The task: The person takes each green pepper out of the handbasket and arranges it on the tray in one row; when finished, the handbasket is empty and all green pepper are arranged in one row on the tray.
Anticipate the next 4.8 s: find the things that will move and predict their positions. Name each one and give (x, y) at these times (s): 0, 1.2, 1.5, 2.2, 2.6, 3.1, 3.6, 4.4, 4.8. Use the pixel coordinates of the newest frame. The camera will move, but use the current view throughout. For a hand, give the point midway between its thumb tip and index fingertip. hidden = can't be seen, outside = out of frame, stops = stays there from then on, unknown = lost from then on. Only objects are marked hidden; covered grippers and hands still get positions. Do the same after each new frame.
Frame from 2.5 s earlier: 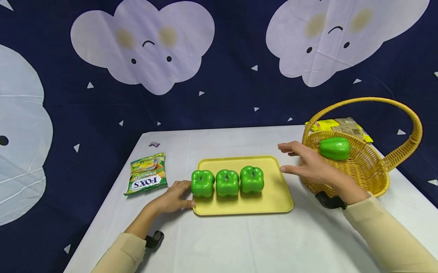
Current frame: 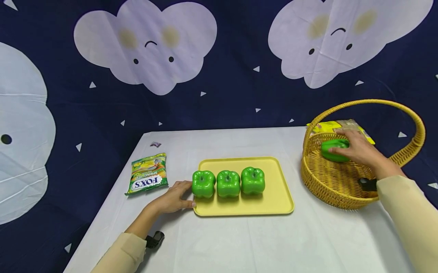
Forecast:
green bell pepper: (335, 150) (333, 152) (331, 154) (331, 154) (332, 151) (331, 145) (328, 142) (323, 148) (311, 159)
right hand: (333, 140) (336, 145) (335, 147) (336, 154) (334, 148) (334, 139) (331, 136) (327, 144) (312, 156)

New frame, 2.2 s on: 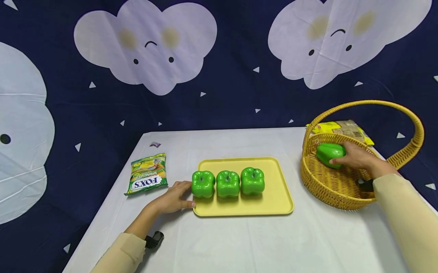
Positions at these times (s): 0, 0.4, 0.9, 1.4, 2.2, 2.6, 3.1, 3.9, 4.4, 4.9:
green bell pepper: (331, 155) (331, 152) (331, 145) (327, 142) (323, 149) (311, 160) (296, 170) (280, 178) (278, 181) hidden
right hand: (335, 154) (334, 148) (333, 140) (331, 137) (326, 145) (311, 157) (296, 168) (277, 177) (274, 179) unknown

